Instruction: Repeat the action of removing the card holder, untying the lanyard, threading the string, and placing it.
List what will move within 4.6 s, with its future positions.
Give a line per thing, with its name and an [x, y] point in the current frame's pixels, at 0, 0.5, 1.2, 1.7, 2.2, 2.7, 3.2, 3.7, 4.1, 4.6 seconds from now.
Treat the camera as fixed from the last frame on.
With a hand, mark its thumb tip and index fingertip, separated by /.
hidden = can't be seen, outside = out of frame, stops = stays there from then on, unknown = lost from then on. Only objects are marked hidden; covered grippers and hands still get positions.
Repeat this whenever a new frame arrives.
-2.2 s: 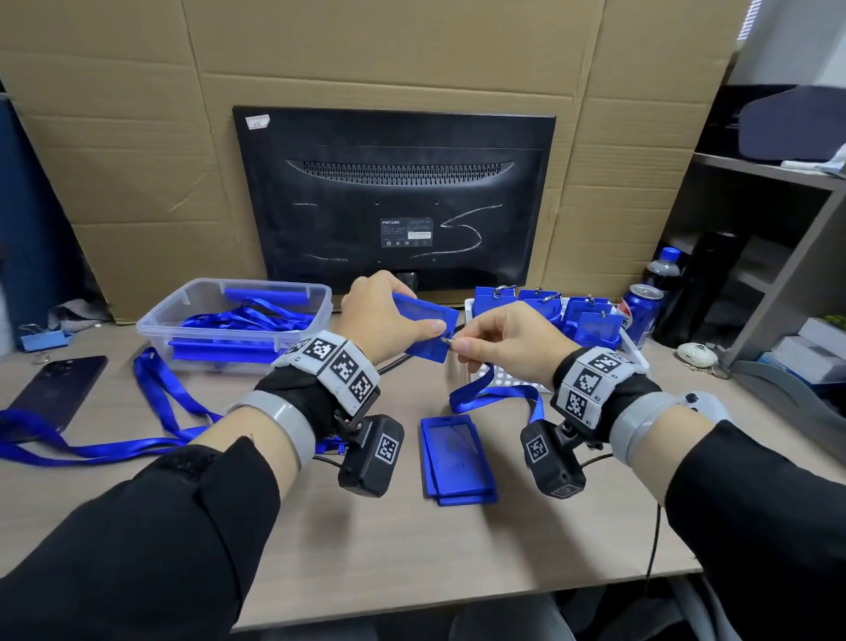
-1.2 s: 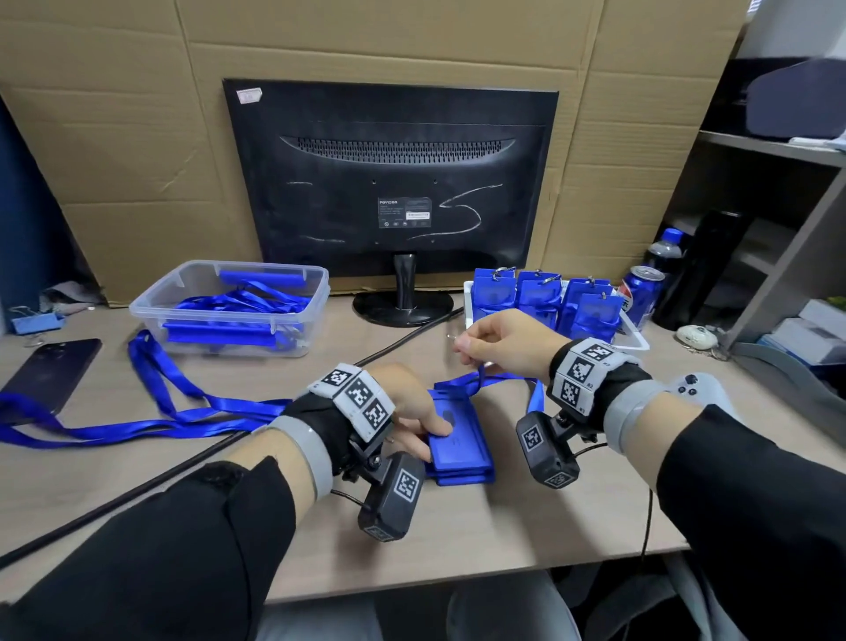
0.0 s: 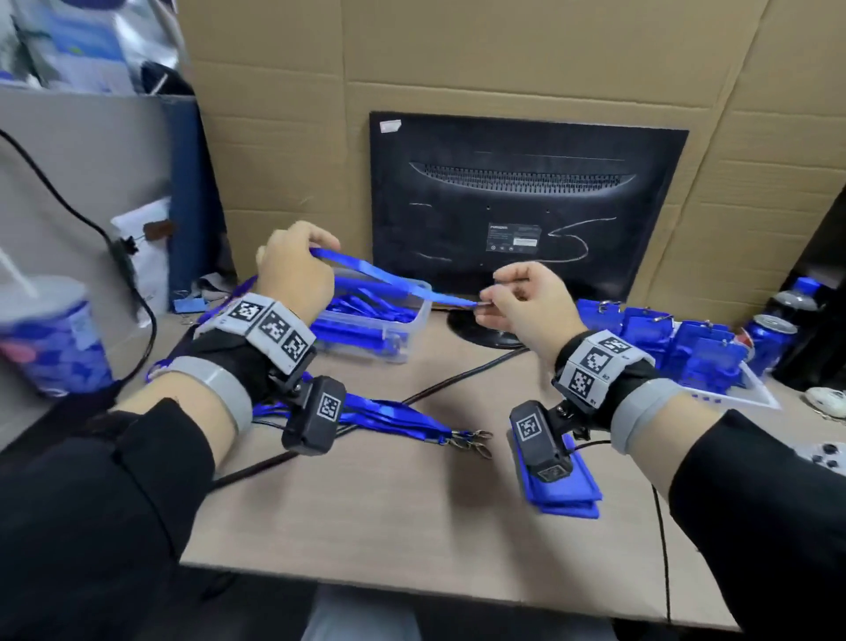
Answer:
blue lanyard with metal clip: [370, 271] [360, 396] hidden hidden hidden hidden hidden hidden hidden hidden
blue card holder: [713, 365] [713, 365] [713, 366] [713, 367] [704, 355] [570, 333] [504, 322] [497, 309] [492, 340] [465, 320]
blue lanyard with metal clip: hidden hidden hidden [705, 365] [702, 354] [575, 334] [508, 325] [519, 297] [555, 342] [572, 377]
left hand: [312, 271]/[340, 256] [318, 370]/[348, 365] [571, 357]/[594, 345] [610, 361]/[628, 343] [614, 350]/[626, 332] [579, 295]/[568, 326] [499, 282]/[496, 311] [484, 280]/[491, 302] [481, 314]/[485, 310] [447, 291]/[463, 297]
right hand: [497, 292]/[500, 280] [457, 390]/[450, 388] [713, 367]/[709, 331] [719, 371]/[736, 352] [724, 341]/[737, 343] [607, 311]/[614, 304] [533, 334]/[537, 326] [557, 293]/[549, 299] [609, 280]/[612, 277] [623, 306]/[651, 293]

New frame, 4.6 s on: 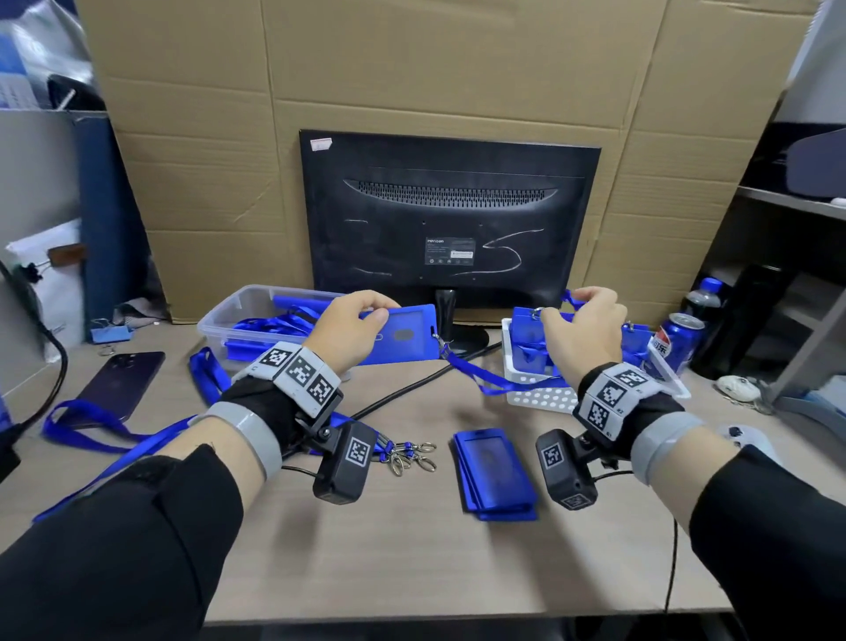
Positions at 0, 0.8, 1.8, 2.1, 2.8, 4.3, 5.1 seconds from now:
blue card holder: [400, 334] [427, 334] [464, 402] [498, 453] [506, 471] stops
blue lanyard with metal clip: [509, 383] [496, 407] [533, 403] [544, 405] [503, 400] hidden hidden
left hand: [381, 307]/[398, 311] [446, 324]/[424, 315] [460, 389]/[466, 378] [478, 445]/[476, 425] [473, 348]/[489, 355] [485, 358]/[511, 345] [553, 371]/[573, 359]
right hand: [550, 313]/[574, 299] [468, 342]/[459, 340] [515, 326]/[513, 336] [533, 329]/[531, 337] [535, 278]/[545, 272] [583, 361]/[567, 349] [634, 367]/[642, 335]

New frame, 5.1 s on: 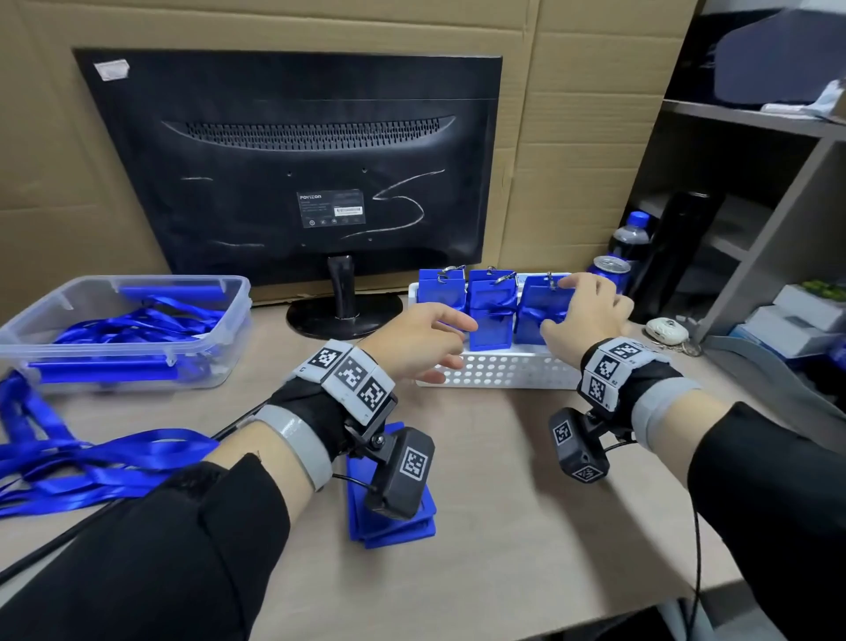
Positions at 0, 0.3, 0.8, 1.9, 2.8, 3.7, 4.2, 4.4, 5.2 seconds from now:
blue card holder: [542, 312] [539, 323] [492, 318] [301, 340] [291, 353] [228, 355] [238, 370] [243, 377] [290, 397]
blue lanyard with metal clip: [537, 317] [536, 324] [497, 305] [368, 304] [366, 313] [440, 382] [415, 470] [418, 461] [447, 429]
left hand: [453, 348]/[476, 330] [451, 348]/[475, 330] [469, 293]/[450, 296] [327, 287]/[351, 303] [335, 296]/[364, 302] [268, 293]/[280, 294] [301, 288]/[319, 295] [315, 308]/[319, 299] [338, 342]/[345, 345]
right hand: [554, 326]/[561, 288] [554, 311]/[558, 306] [508, 265]/[517, 268] [392, 284]/[390, 298] [386, 288]/[386, 297] [527, 265]/[530, 266] [356, 361]/[352, 350] [374, 350]/[370, 347] [391, 312]/[391, 326]

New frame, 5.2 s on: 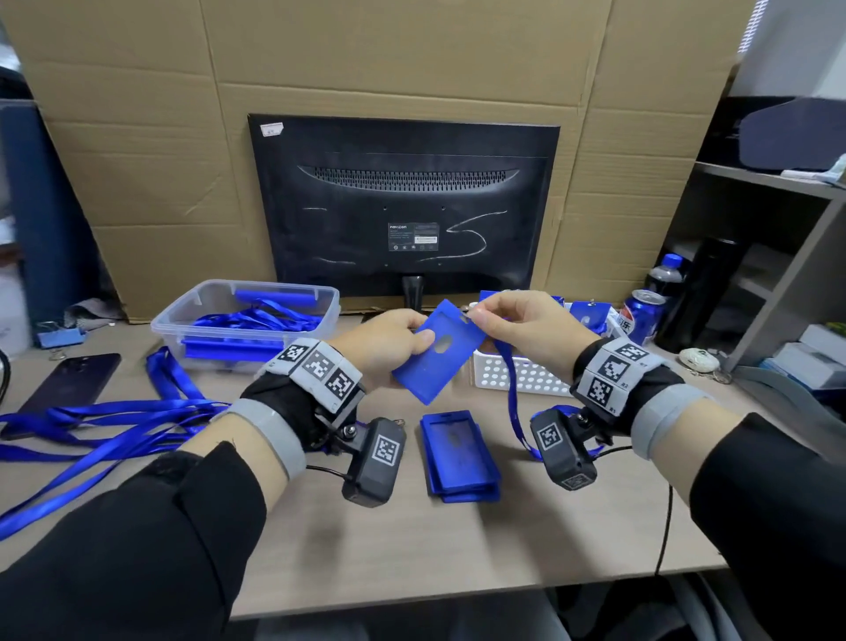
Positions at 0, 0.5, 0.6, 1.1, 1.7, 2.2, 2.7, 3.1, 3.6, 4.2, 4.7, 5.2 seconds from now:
blue card holder: [439, 350] [467, 429] [470, 437] [464, 444] [448, 460] [448, 460] [448, 460] [466, 452] stops
blue lanyard with metal clip: [516, 410] [523, 429] [522, 432] [513, 414] [352, 275] [256, 394] hidden hidden hidden hidden hidden hidden
blue card holder: [539, 321] [539, 321] [539, 321] [539, 321] [539, 321] [539, 321] [539, 321] [539, 321] [539, 324] [528, 327] [426, 275] [389, 306]
blue lanyard with metal clip: [541, 327] [541, 327] [541, 327] [541, 327] [541, 327] [541, 327] [541, 327] [541, 327] hidden hidden [433, 295] [399, 322]
left hand: [432, 336]/[439, 338] [449, 422]/[454, 403] [446, 433]/[453, 409] [445, 445]/[431, 416] [312, 290]/[331, 280] [209, 382]/[208, 394] [379, 413]/[370, 430] [457, 431]/[447, 453] [471, 329]/[469, 309] [464, 302]/[464, 287] [425, 267]/[436, 276] [392, 296]/[401, 314]
right hand: [476, 315]/[474, 326] [463, 375]/[466, 384] [457, 383]/[460, 391] [488, 322]/[487, 334] [478, 264]/[486, 261] [368, 397]/[371, 393] [454, 410]/[459, 401] [470, 441]/[488, 446] [537, 326]/[525, 298] [507, 308]/[510, 313] [450, 245]/[455, 262] [411, 318]/[412, 314]

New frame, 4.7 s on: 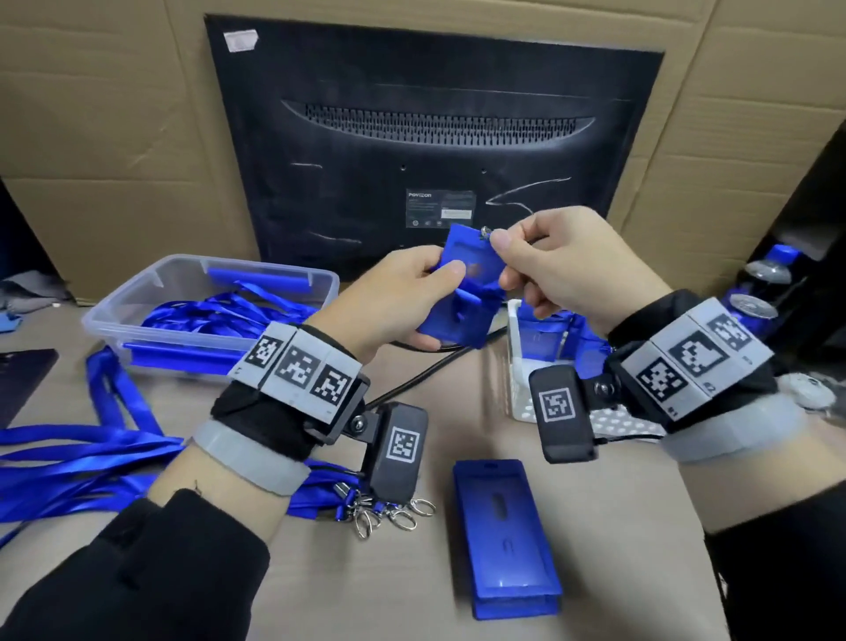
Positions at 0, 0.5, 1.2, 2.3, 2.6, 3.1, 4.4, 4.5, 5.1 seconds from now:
blue card holder: [465, 286] [406, 322] [421, 311] [394, 338] [381, 316] [395, 301] [412, 318] [438, 334] [490, 414]
blue lanyard with metal clip: [465, 297] [414, 325] [439, 298] [445, 357] [443, 364] [447, 372] [454, 365] [456, 375] [515, 347]
left hand: [460, 262]/[473, 275] [408, 296]/[419, 320] [408, 293]/[421, 296] [394, 320]/[420, 276] [385, 299]/[404, 260] [402, 292]/[412, 253] [421, 319]/[440, 302] [439, 333]/[456, 317] [462, 406]/[481, 382]
right hand: [498, 231]/[503, 256] [432, 327]/[434, 321] [477, 269]/[478, 271] [430, 327]/[416, 299] [460, 327]/[439, 306] [439, 312]/[434, 321] [451, 321]/[453, 334] [450, 330]/[482, 340] [490, 309]/[484, 295]

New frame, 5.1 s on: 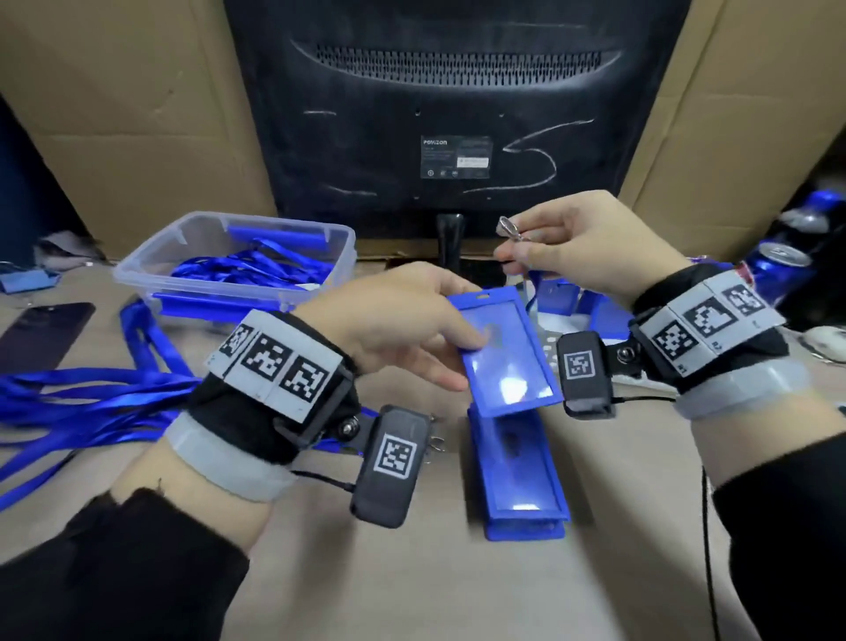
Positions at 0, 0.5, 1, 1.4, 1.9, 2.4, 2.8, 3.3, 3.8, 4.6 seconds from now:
blue card holder: [505, 352] [519, 445] [521, 463] stops
blue lanyard with metal clip: [531, 284] [490, 336] [317, 247] [250, 346] [115, 334] hidden hidden hidden hidden hidden
blue card holder wrapped in lanyard: [646, 268] [646, 268] [646, 268] [646, 268] [646, 268] [612, 293] [611, 301] [610, 305] [608, 326] [618, 328]
left hand: [477, 344]/[497, 321] [499, 442]/[487, 385] [269, 227]/[312, 226] [157, 315]/[163, 320] [400, 294]/[416, 280] [547, 305]/[566, 294] [561, 312]/[576, 303] [570, 317]/[585, 308] [573, 322]/[586, 312] [575, 327]/[588, 318]
right hand: [506, 252]/[500, 237] [516, 267]/[506, 251] [494, 173]/[501, 160] [398, 370]/[395, 352] [527, 297]/[509, 292] [661, 293]/[638, 248] [648, 296]/[635, 256] [629, 323]/[620, 281] [644, 322]/[637, 302] [648, 360]/[667, 358]

